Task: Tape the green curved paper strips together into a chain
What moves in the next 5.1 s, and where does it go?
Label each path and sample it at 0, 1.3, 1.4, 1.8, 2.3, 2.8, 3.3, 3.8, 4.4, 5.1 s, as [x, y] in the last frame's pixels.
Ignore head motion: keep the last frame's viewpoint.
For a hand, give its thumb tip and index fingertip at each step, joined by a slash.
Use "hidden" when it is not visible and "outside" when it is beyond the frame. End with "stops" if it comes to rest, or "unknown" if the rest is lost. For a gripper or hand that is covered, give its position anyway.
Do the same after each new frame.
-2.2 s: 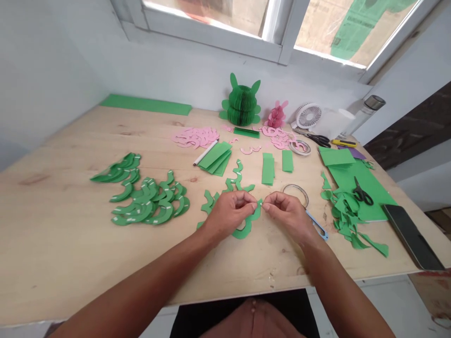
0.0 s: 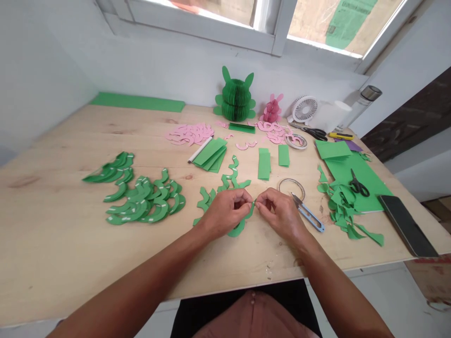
green curved paper strip: [244, 221] [251, 210] [250, 211] [243, 216] [244, 213] [246, 216] [245, 220] [245, 219] [246, 217] [242, 209]
left hand: [251, 205]/[253, 211] [245, 212]/[248, 217] [245, 212]/[247, 217] [248, 206]/[249, 211] [254, 201]/[251, 202] [256, 204]/[254, 207] [255, 204]/[253, 209] [255, 204]/[252, 208] [256, 205]/[251, 207] [253, 198]/[248, 197]
right hand: [259, 205]/[258, 208] [257, 207]/[257, 213] [257, 207]/[258, 213] [257, 204]/[258, 206] [259, 201]/[258, 203] [258, 205]/[260, 207] [258, 207]/[261, 209] [257, 208]/[259, 210] [265, 200]/[263, 202] [297, 194]/[295, 193]

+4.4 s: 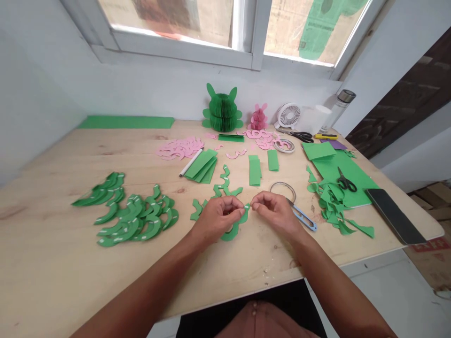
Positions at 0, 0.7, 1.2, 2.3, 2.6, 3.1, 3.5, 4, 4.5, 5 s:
green curved paper strip: [237, 223] [233, 216] [234, 217] [234, 218] [234, 218] [234, 218] [234, 216] [234, 215] [235, 209] [240, 198]
left hand: [246, 211]/[243, 213] [243, 204]/[238, 204] [242, 204]/[239, 205] [242, 204]/[239, 206] [242, 204]/[240, 205] [243, 203]/[239, 205] [242, 201]/[239, 202] [242, 201]/[239, 203] [240, 197]/[239, 198] [243, 205]/[239, 206]
right hand: [255, 205]/[254, 207] [288, 196]/[286, 195] [288, 196]/[285, 199] [289, 193]/[289, 198] [290, 193]/[289, 197] [290, 193]/[289, 197] [287, 191]/[286, 195] [266, 199]/[265, 184] [245, 196]/[249, 175] [249, 188]/[255, 168]

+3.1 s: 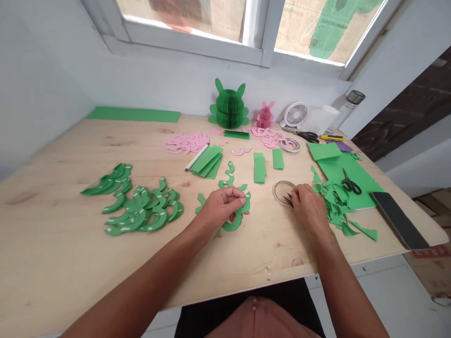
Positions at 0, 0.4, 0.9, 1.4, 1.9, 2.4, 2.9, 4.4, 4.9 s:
green curved paper strip: [239, 214] [239, 211] [240, 211] [241, 205] [246, 195] [238, 189] [243, 190] stops
left hand: [249, 200]/[245, 202] [247, 197]/[244, 198] [248, 198]/[245, 199] [247, 193]/[244, 195] [248, 202]/[244, 203] [242, 193]/[238, 197] [243, 198]/[243, 200] [239, 200]/[244, 202] [236, 200]/[240, 203]
right hand: [295, 192]/[293, 196] [291, 190]/[290, 194] [272, 196]/[271, 182] [251, 193]/[255, 173] [255, 185]/[261, 166] [255, 188]/[252, 191] [247, 196]/[245, 201] stops

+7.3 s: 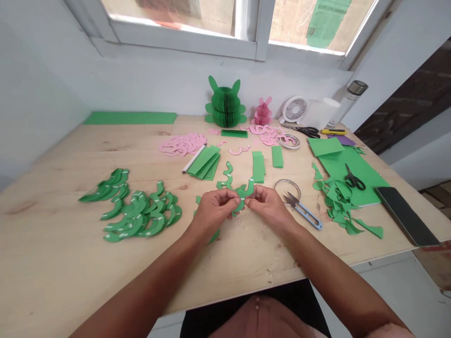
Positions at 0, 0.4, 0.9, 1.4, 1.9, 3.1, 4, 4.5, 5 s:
right hand: [244, 202]/[246, 202] [244, 199]/[247, 200] [249, 198]/[251, 200] [249, 192]/[254, 198] [249, 191]/[253, 197] [246, 193]/[256, 201] [249, 194]/[255, 200] [247, 192]/[256, 201] [260, 182]/[261, 186]

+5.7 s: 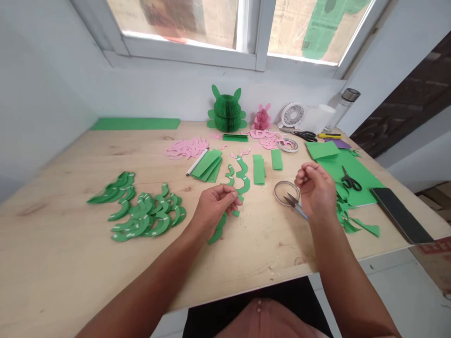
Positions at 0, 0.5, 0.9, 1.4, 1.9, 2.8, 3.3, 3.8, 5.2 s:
green curved paper strip: [243, 189] [243, 190] [241, 190] [240, 190] [240, 189] [258, 197] [267, 200] [276, 217] [269, 210]
thin tape roll: [287, 193] [287, 193] [287, 193] [287, 193] [287, 193] [287, 193] [287, 193] [287, 193] [297, 193]
blue thread snips: [297, 207] [299, 205] [298, 204] [297, 198] [297, 197] [306, 200] [308, 200] [309, 198] [330, 201]
left hand: [241, 194]/[237, 196] [241, 194]/[238, 197] [240, 194]/[237, 197] [240, 193]/[237, 197] [239, 193]/[236, 196] [251, 205]/[247, 207] [256, 209]/[253, 211] [253, 220]/[251, 231] [294, 206]/[297, 208]
right hand: [304, 168]/[304, 168] [296, 203]/[297, 195] [295, 207]/[296, 194] [293, 199]/[294, 191] [292, 198]/[292, 191] [301, 193]/[300, 191] [300, 191]/[301, 190] [299, 195]/[299, 191] [320, 190]/[316, 186]

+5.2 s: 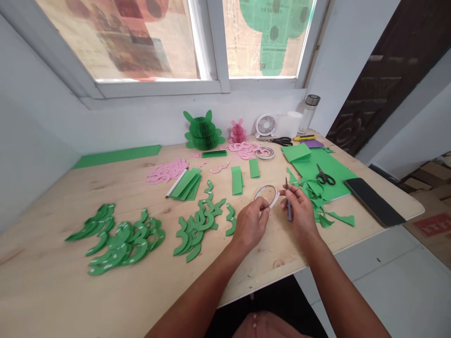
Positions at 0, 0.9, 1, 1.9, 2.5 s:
blue thread snips: [288, 200] [284, 201] [283, 201] [278, 205] [279, 206]
left hand: [266, 210]/[269, 211] [266, 211]/[274, 196] [265, 209]/[273, 196] [261, 205]/[268, 192] [259, 207]/[268, 193]
right hand: [286, 191]/[285, 187] [282, 197]/[280, 189] [281, 198]/[280, 189] [276, 200]/[271, 195] [275, 200]/[271, 196]

